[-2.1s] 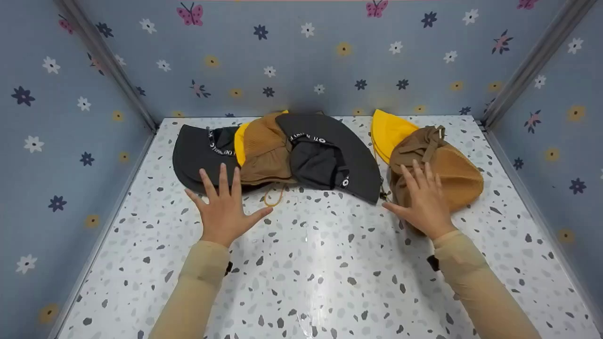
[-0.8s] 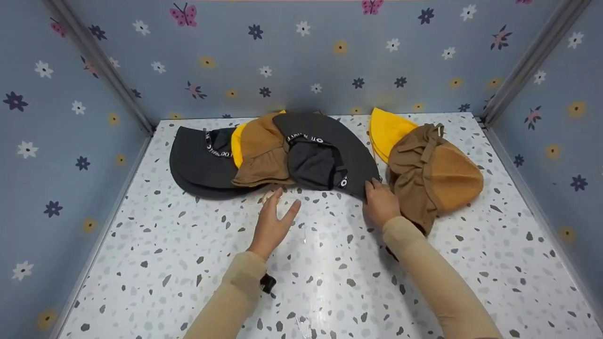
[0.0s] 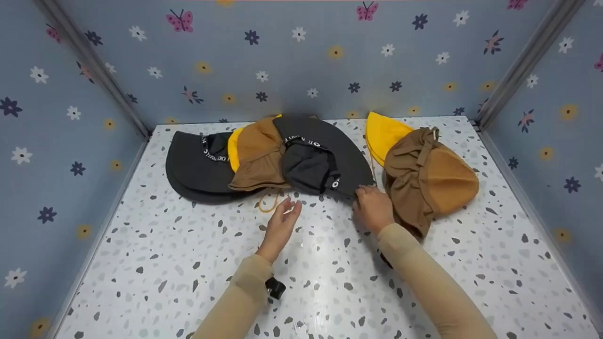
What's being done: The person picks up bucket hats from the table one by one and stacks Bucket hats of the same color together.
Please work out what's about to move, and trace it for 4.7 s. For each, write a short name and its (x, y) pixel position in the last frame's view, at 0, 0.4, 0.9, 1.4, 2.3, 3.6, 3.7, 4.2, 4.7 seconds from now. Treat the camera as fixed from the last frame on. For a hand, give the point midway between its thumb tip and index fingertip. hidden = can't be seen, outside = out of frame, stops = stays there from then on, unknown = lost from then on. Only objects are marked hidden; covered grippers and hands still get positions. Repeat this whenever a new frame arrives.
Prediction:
black bucket hat with white lettering: (325, 155) (319, 158) (314, 162) (314, 169) (313, 171) (328, 188) (329, 189) (329, 184) (326, 181)
left hand: (288, 196) (294, 195) (297, 193) (297, 189) (297, 195) (295, 199) (295, 199) (285, 193) (263, 185)
right hand: (349, 191) (332, 191) (314, 202) (301, 215) (318, 194) (353, 180) (355, 181) (357, 183) (350, 185)

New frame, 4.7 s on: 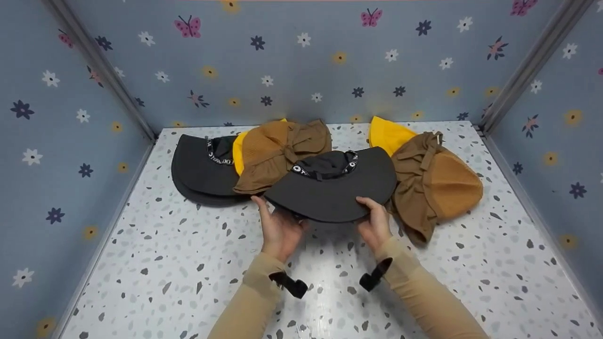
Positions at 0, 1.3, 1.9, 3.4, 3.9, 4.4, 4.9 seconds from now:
black bucket hat with white lettering: (330, 185) (310, 191) (311, 197) (298, 223) (280, 238) (268, 249) (265, 257)
left hand: (267, 188) (283, 192) (275, 193) (222, 198) (194, 204) (185, 212) (186, 220)
right hand: (353, 189) (340, 195) (361, 189) (359, 198) (344, 215) (332, 224) (326, 231)

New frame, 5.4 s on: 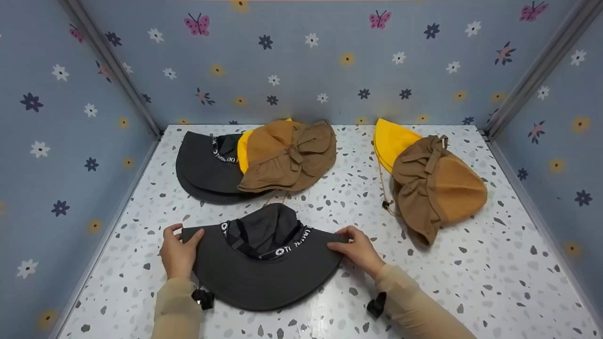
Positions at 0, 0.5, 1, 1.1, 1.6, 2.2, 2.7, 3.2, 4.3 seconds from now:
left hand: (184, 223) (189, 227) (192, 229) (194, 229) (214, 213) (252, 206) (289, 214) (307, 221) (325, 223)
right hand: (325, 236) (323, 238) (328, 234) (334, 229) (383, 203) (439, 209) (426, 210) (422, 205) (425, 196)

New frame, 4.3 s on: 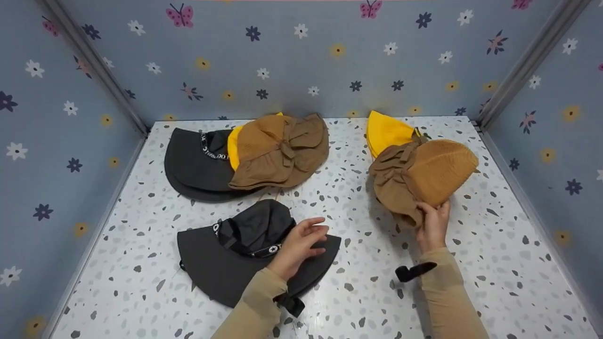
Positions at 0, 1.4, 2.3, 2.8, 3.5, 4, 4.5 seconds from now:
brown ruffled bucket hat: (418, 176) (368, 196) (351, 198) (340, 186) (343, 185) (353, 187) (372, 201)
left hand: (319, 220) (311, 188) (306, 192) (294, 187) (303, 194) (308, 192) (296, 187)

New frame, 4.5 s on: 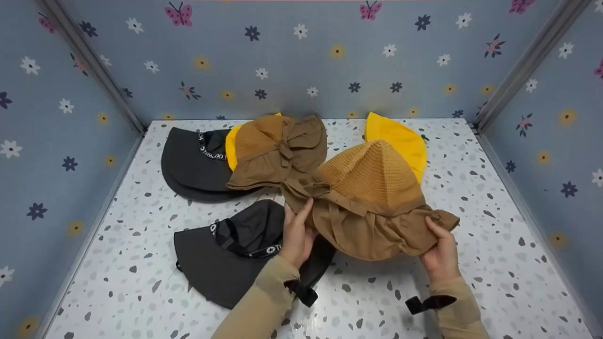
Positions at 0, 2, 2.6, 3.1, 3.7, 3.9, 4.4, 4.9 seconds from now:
brown ruffled bucket hat: (370, 202) (409, 234) (406, 233) stops
left hand: (294, 188) (327, 215) (327, 218) (328, 220) (320, 218) (306, 210) (225, 181) (229, 174)
right hand: (420, 209) (458, 234) (452, 231) (455, 233) (472, 232) (477, 232) (483, 220) (463, 200)

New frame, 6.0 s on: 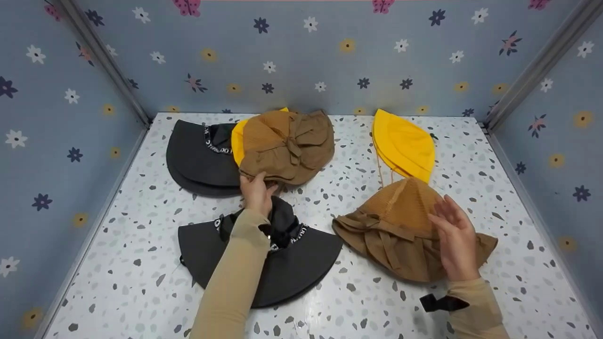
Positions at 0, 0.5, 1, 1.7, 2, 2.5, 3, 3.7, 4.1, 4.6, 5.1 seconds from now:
brown ruffled bucket hat with bow: (286, 147) (288, 148) (292, 149) (299, 151) (300, 152) (308, 156) (321, 163) (325, 168) (328, 169) (332, 165) (333, 167)
left hand: (249, 163) (251, 161) (258, 159) (270, 160) (274, 160) (283, 159) (291, 161) (287, 166) (286, 172) (285, 171) (295, 171)
right hand: (431, 199) (426, 202) (408, 202) (392, 199) (387, 194) (368, 184) (350, 171) (341, 172) (342, 177) (343, 174) (336, 181)

